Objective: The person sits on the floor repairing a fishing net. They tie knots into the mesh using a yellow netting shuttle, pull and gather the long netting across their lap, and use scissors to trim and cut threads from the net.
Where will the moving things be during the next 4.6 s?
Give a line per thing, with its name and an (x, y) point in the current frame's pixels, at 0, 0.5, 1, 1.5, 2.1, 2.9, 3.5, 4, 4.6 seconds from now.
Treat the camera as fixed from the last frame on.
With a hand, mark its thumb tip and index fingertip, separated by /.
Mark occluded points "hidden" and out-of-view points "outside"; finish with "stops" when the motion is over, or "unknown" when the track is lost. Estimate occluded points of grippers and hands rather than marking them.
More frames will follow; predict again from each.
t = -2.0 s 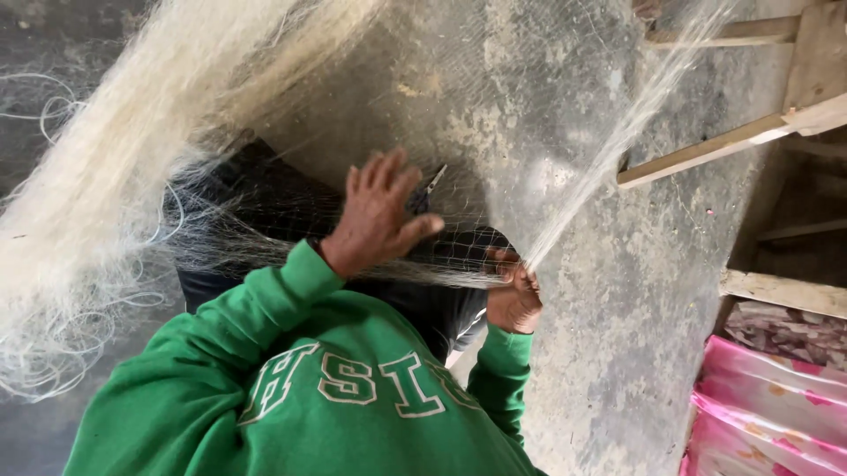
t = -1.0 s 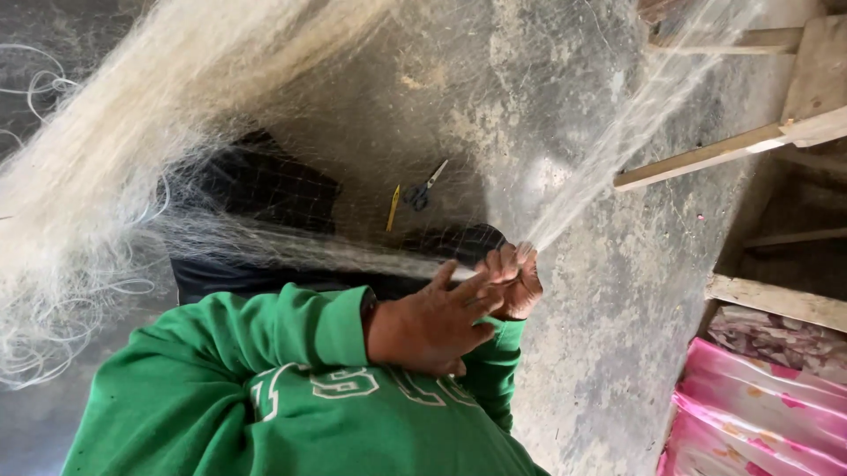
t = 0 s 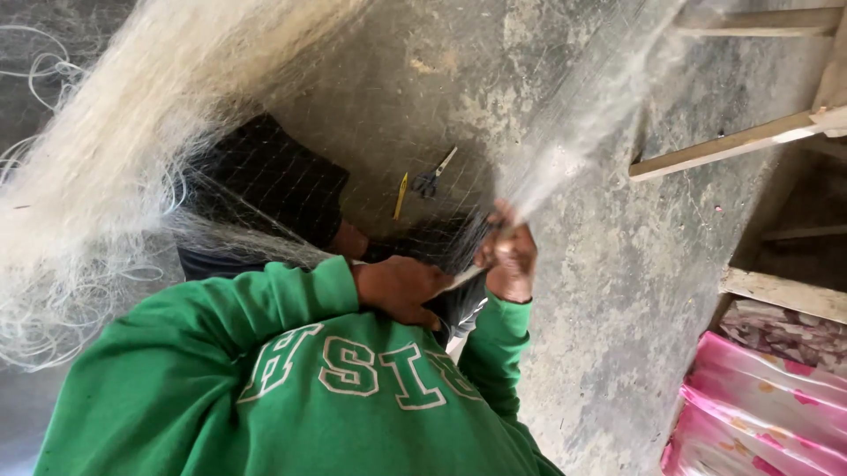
white nylon fishing net: (152, 145) (151, 147) (149, 149) (168, 140) (179, 113) (182, 123) (186, 137) (180, 151) (166, 155)
left hand: (440, 332)/(447, 288) (466, 295)/(481, 283) (465, 214)/(450, 183) (463, 318)/(468, 266) (456, 337)/(465, 294) (447, 215)/(434, 177) (485, 318)/(515, 283) (395, 227)/(386, 202) (422, 291)/(441, 268)
right hand: (500, 245)/(499, 205) (509, 222)/(492, 231) (518, 244)/(499, 257) (537, 254)/(508, 225) (522, 246)/(499, 226) (551, 252)/(529, 254) (516, 237)/(508, 228) (546, 244)/(529, 243) (517, 249)/(500, 265)

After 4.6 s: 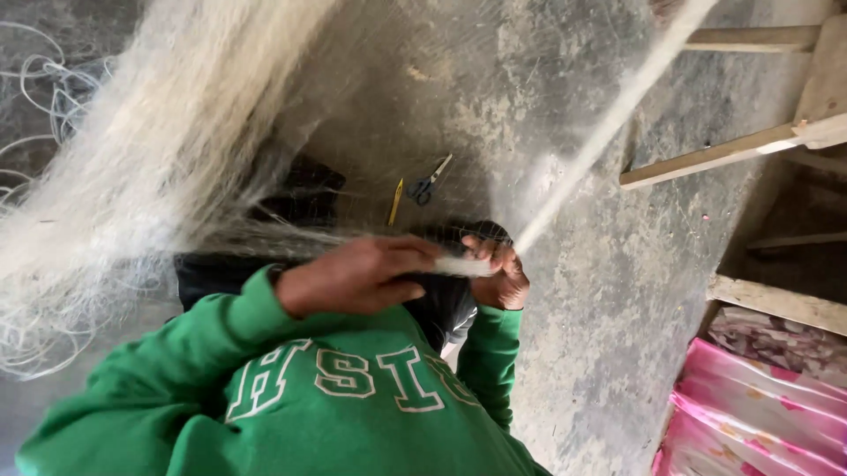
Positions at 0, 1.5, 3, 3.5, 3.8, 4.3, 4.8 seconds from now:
white nylon fishing net: (165, 159) (137, 162) (138, 153) (113, 171) (132, 143) (154, 116) (163, 127)
left hand: (421, 295)/(439, 272) (265, 229)/(247, 209) (114, 252)/(89, 227) unknown
right hand: (512, 255)/(496, 271) (526, 270)/(514, 287) (540, 298)/(525, 316) (512, 308)/(499, 329) (531, 297)/(515, 314) (538, 308)/(524, 322) (480, 267)/(484, 245)

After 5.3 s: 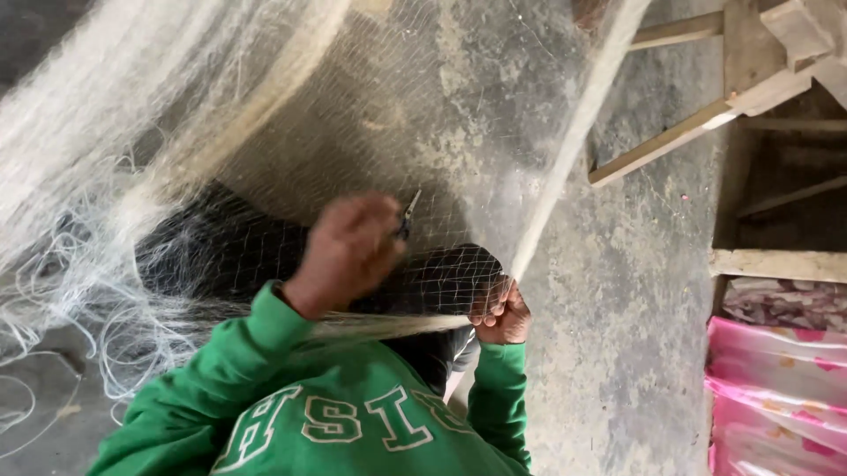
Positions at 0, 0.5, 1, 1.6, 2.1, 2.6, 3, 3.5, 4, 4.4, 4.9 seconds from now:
white nylon fishing net: (159, 172) (160, 189) (136, 208) (130, 219) (125, 236) (127, 235) (127, 234) (122, 240) stops
left hand: (405, 243)/(399, 218) (392, 306)/(375, 258) (429, 314)/(424, 299) (476, 309)/(487, 294) (442, 355)/(443, 310) (443, 358)/(444, 319) (380, 216)/(369, 203) (428, 364)/(432, 328) (442, 314)/(441, 302) (426, 296)/(427, 300) (411, 284)/(398, 274)
right hand: (514, 283)/(504, 302) (511, 279)/(496, 289) (487, 275)/(464, 266) (484, 270)/(472, 277) (491, 266)/(481, 282) (439, 276)/(446, 266) (474, 301)/(478, 305) (446, 286)/(443, 255) (479, 276)/(477, 290) (491, 269)/(487, 286) (487, 278)/(458, 265)

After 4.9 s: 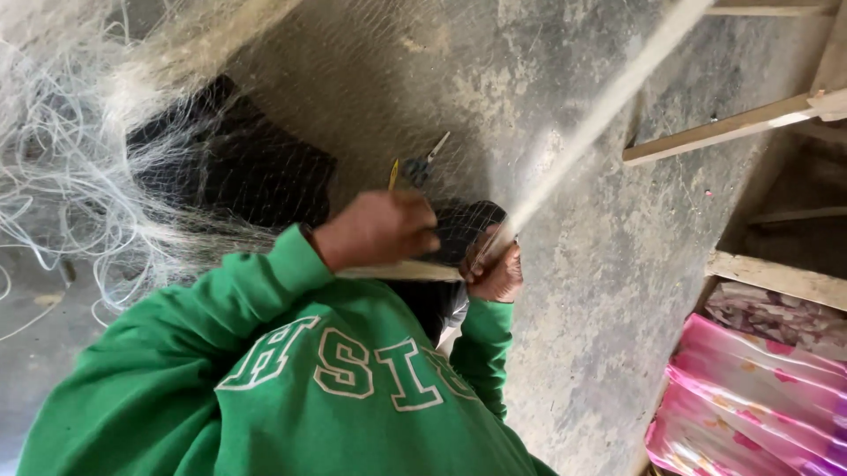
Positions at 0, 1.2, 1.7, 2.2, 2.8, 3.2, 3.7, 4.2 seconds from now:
white nylon fishing net: (119, 126) (124, 128) (115, 127) (122, 123) (127, 109) (113, 119) (107, 125) (114, 126)
left hand: (440, 241)/(427, 227) (446, 233)/(444, 218) (431, 250)/(420, 244) (482, 296)/(500, 275) (408, 134)/(382, 96) (453, 309)/(429, 283) (500, 265)/(498, 265) (447, 314)/(455, 272)
right hand: (518, 249)/(487, 228) (484, 256)/(475, 267) (486, 238)/(466, 217) (520, 238)/(496, 252) (534, 263)/(514, 276) (488, 234)/(474, 205) (522, 247)/(505, 260) (455, 232)/(472, 200)

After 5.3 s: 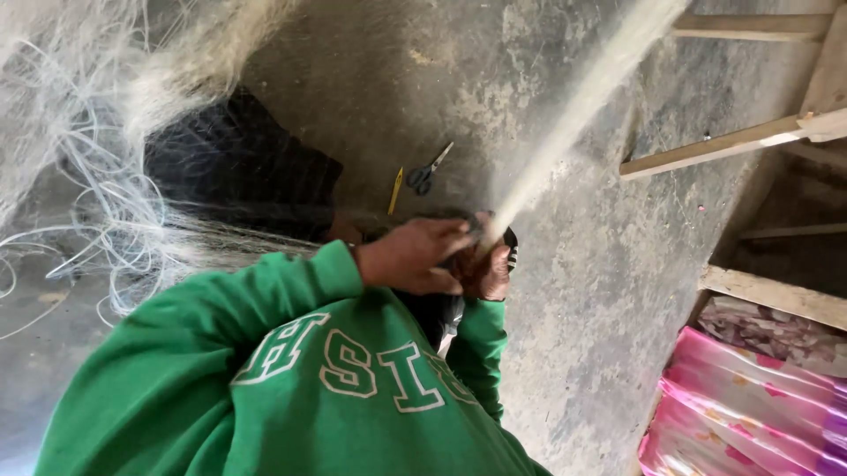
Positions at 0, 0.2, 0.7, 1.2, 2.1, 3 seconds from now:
white nylon fishing net: (132, 132) (136, 128) (135, 129) (131, 136) (156, 138) (145, 140)
left hand: (464, 294)/(473, 240) (469, 297)/(492, 246) (458, 240)/(465, 225) (455, 306)/(461, 258) (466, 295)/(476, 273) (487, 199)/(485, 180)
right hand: (503, 244)/(487, 214) (476, 242)/(473, 205) (527, 243)/(511, 256) (526, 225)/(506, 244) (532, 231)/(516, 247) (523, 236)/(504, 231)

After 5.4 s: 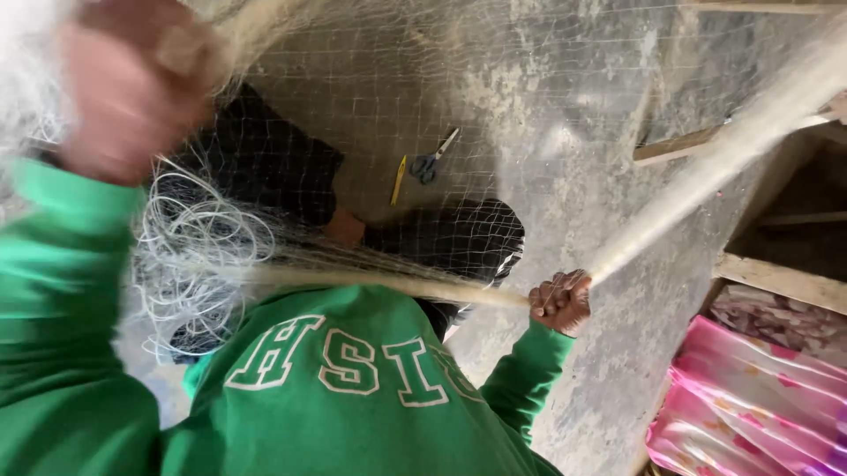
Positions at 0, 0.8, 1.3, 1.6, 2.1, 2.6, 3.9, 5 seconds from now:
white nylon fishing net: (232, 172) (124, 128) (118, 125) (123, 123) (125, 126) (123, 125) (124, 124) (149, 135)
left hand: (269, 76)/(232, 40) (474, 308)/(474, 284) (534, 282)/(500, 300) (530, 240)/(550, 235) (453, 265)/(441, 225) (481, 317)/(506, 277) (461, 245)/(443, 238) (486, 269)/(497, 245)
right hand: (589, 282)/(569, 290) (499, 226)/(480, 232) (524, 229)/(504, 236) (535, 240)/(516, 248) (536, 245)/(508, 242) (514, 225)/(500, 228) (509, 224)/(494, 232) (497, 226)/(484, 225)

